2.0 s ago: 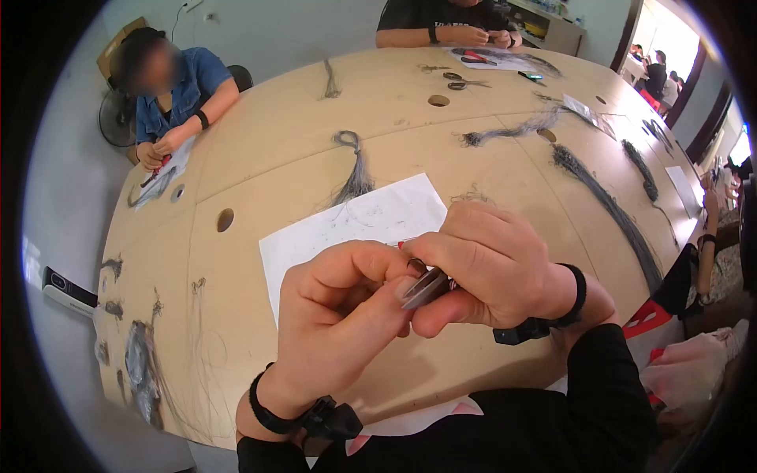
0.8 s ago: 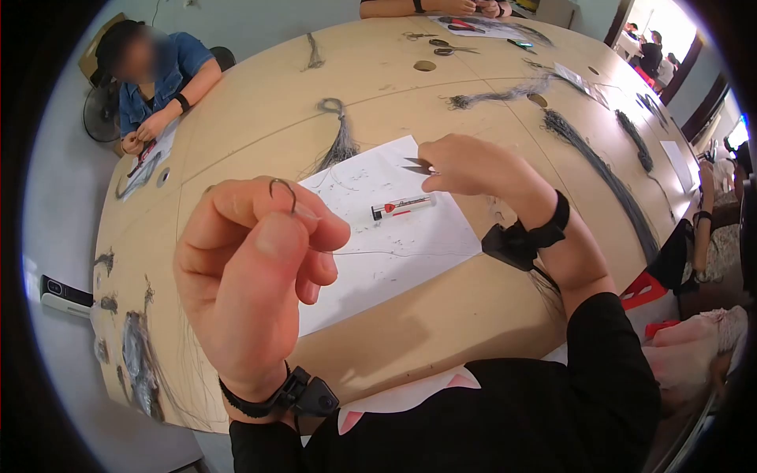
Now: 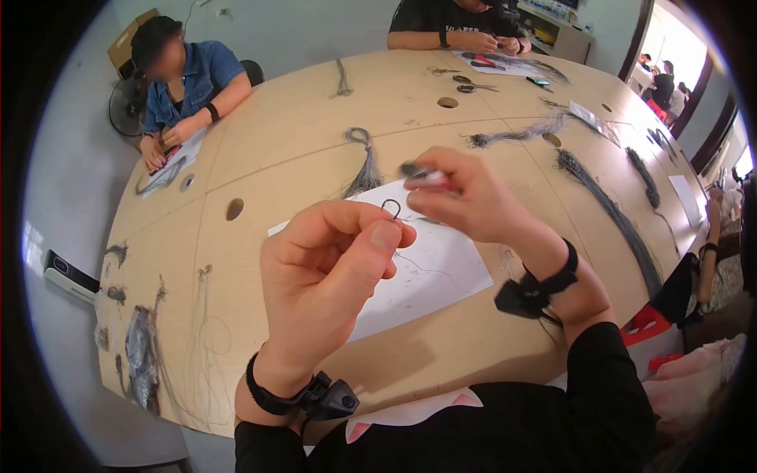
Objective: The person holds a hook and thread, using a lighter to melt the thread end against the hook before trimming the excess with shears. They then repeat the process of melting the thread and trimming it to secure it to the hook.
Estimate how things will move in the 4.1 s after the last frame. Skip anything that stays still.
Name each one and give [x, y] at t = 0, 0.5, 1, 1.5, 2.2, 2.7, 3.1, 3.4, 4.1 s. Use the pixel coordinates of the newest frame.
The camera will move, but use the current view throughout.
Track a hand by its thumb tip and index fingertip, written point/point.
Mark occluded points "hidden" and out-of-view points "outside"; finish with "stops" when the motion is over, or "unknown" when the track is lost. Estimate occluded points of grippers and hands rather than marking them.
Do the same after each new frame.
small dark metal fishing hook: [393, 207] [411, 213] [377, 194] [427, 223] [423, 221] [437, 233] [386, 199] [385, 198] [424, 217]
white and red lighter with black top: [428, 179] [503, 256] [459, 167] [494, 191] [488, 220] [481, 246] [497, 193] [462, 183] [491, 205]
left hand: [383, 224]/[389, 221] [399, 234]/[403, 226] [369, 215]/[374, 207] [417, 242]/[417, 234] [414, 240]/[410, 238] [433, 249]/[426, 247] [383, 221]/[384, 216] [380, 224]/[384, 215] [412, 239]/[410, 232]
right hand: [418, 206]/[416, 190] [440, 252]/[445, 231] [445, 185]/[416, 177] [442, 213]/[434, 204] [443, 232]/[435, 224] [444, 236]/[453, 230] [457, 219]/[448, 186] [446, 203]/[428, 208] [439, 229]/[438, 223]

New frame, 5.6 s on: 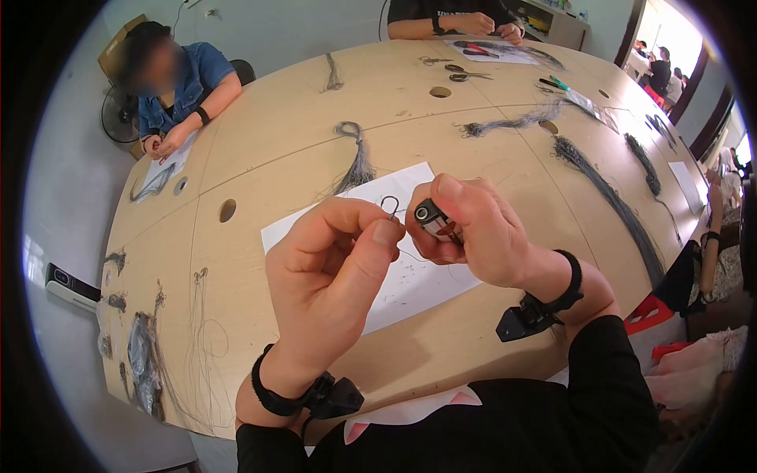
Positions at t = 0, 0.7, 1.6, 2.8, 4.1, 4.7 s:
small dark metal fishing hook: [392, 205] [397, 208] [402, 214] [411, 228] [411, 218] [427, 218]
white and red lighter with black top: [438, 221] [437, 227] [434, 234] [468, 217] [479, 201] [467, 213]
left hand: [382, 230]/[386, 219] [387, 237]/[390, 225] [392, 240]/[393, 232] [402, 252]/[396, 245] [397, 229]/[410, 236] [423, 250]/[398, 194]
right hand: [442, 164]/[426, 244] [447, 174]/[429, 248] [448, 181]/[421, 253] [437, 235]/[433, 227] [460, 222]/[448, 214] [453, 234]/[452, 220]

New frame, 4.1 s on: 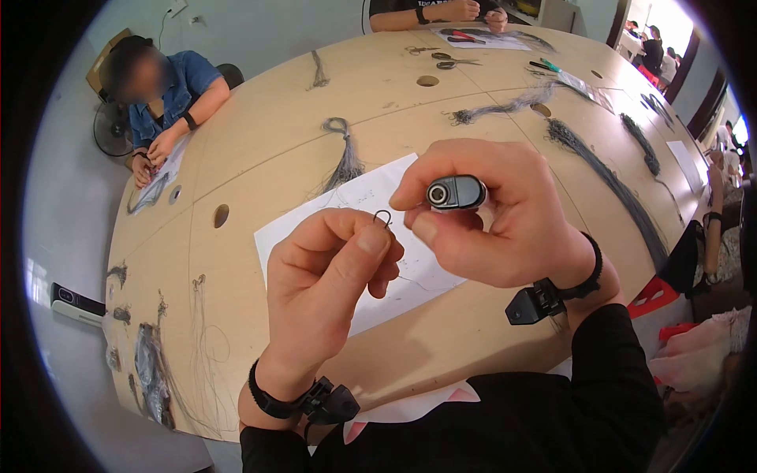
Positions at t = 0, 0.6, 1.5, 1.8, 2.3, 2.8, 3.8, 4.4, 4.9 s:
small dark metal fishing hook: [383, 218] [401, 216] [399, 235] [383, 228] [384, 235] [374, 228] [385, 242] [385, 239] [323, 213]
white and red lighter with black top: [457, 194] [444, 207] [424, 257] [431, 242] [444, 265] [446, 243] [426, 304] [452, 256] [399, 214]
left hand: [368, 230]/[384, 236] [399, 250]/[369, 193] [400, 263]/[349, 179] [389, 256]/[330, 178] [389, 261]/[304, 165] [380, 251]/[296, 162] [402, 269]/[308, 163] [385, 260]/[295, 163] [316, 233]/[240, 160]
right hand: [437, 217]/[423, 211] [431, 231]/[428, 216] [421, 255]/[434, 236] [420, 237]/[429, 219] [418, 242]/[411, 229] [419, 230]/[416, 210] [411, 270]/[410, 244] [420, 244]/[406, 235] [413, 231]/[415, 217]

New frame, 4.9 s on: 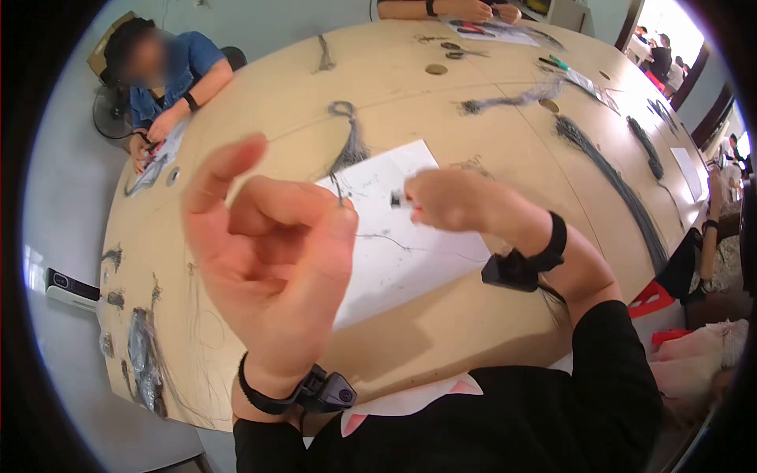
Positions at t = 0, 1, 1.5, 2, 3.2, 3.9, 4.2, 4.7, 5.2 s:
small dark metal fishing hook: [338, 188] [399, 182] [406, 207] [410, 218] [413, 214] [397, 210] [410, 209] [343, 169] [336, 172]
thread snips with reddish handle: [421, 181] [421, 181] [421, 181] [421, 181] [421, 181] [421, 181] [425, 185] [427, 186] [408, 149]
left hand: [329, 209]/[249, 126] [399, 219]/[397, 206] [405, 234]/[400, 231] [406, 243]/[396, 248] [405, 243]/[406, 226] [399, 235]/[390, 234] [403, 236]/[398, 233] [344, 191]/[352, 186] [327, 194]/[349, 197]
right hand: [419, 218]/[422, 204] [423, 197]/[420, 190] [440, 211]/[435, 203] [446, 215]/[432, 207] [443, 207]/[438, 205] [455, 202]/[444, 203] [446, 206]/[438, 208] [442, 182]/[446, 179] [428, 156]/[424, 156]

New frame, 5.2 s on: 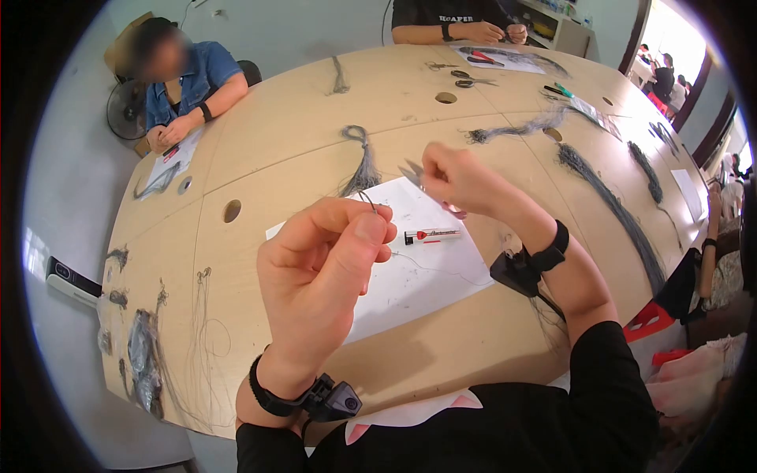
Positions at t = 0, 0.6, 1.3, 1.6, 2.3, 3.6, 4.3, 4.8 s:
small dark metal fishing hook: [368, 200] [370, 201] [401, 228] [400, 222] hidden [394, 229] [398, 230] [408, 234]
thread snips with reddish handle: [421, 177] [451, 197] [423, 232] [423, 238] [420, 239] [466, 225] [477, 246] [431, 248]
left hand: [360, 218]/[378, 222] [366, 222]/[379, 213] [383, 241]/[396, 231] [389, 252]/[401, 239] [388, 259]/[398, 240] [394, 252]/[396, 247] [396, 252]/[399, 251] [394, 263]/[403, 253]
right hand: [439, 185]/[436, 184] [444, 221]/[440, 176] [415, 260]/[413, 198] [415, 270]/[409, 198] [416, 272]/[416, 214] [434, 256]/[431, 191] [443, 259]/[452, 222] [433, 286]/[421, 214]

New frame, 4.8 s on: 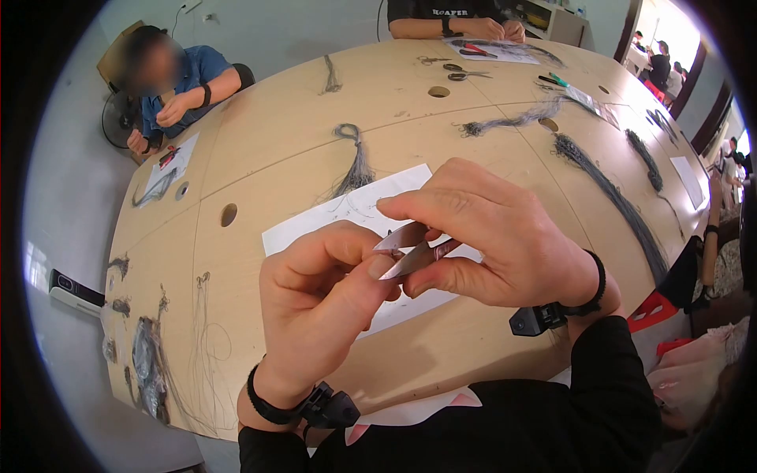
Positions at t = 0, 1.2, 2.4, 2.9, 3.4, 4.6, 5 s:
small dark metal fishing hook: [392, 235] hidden [392, 232] [389, 226] [394, 224] [396, 214] [385, 214]
thread snips with reddish handle: [416, 250] [415, 253] [483, 258] [493, 245] [469, 287] [428, 198] [430, 203]
left hand: [378, 267]/[387, 256] [384, 277]/[386, 264] [394, 257]/[385, 256] [392, 251]/[393, 253] [392, 248]/[393, 251] [374, 229]/[395, 229] [379, 235]/[385, 232]
right hand: [420, 288]/[404, 215] [418, 285]/[415, 237] [445, 236]/[435, 229] [446, 223]/[440, 218] [432, 231]/[423, 225] [432, 209]/[437, 192] [428, 178]/[407, 174]

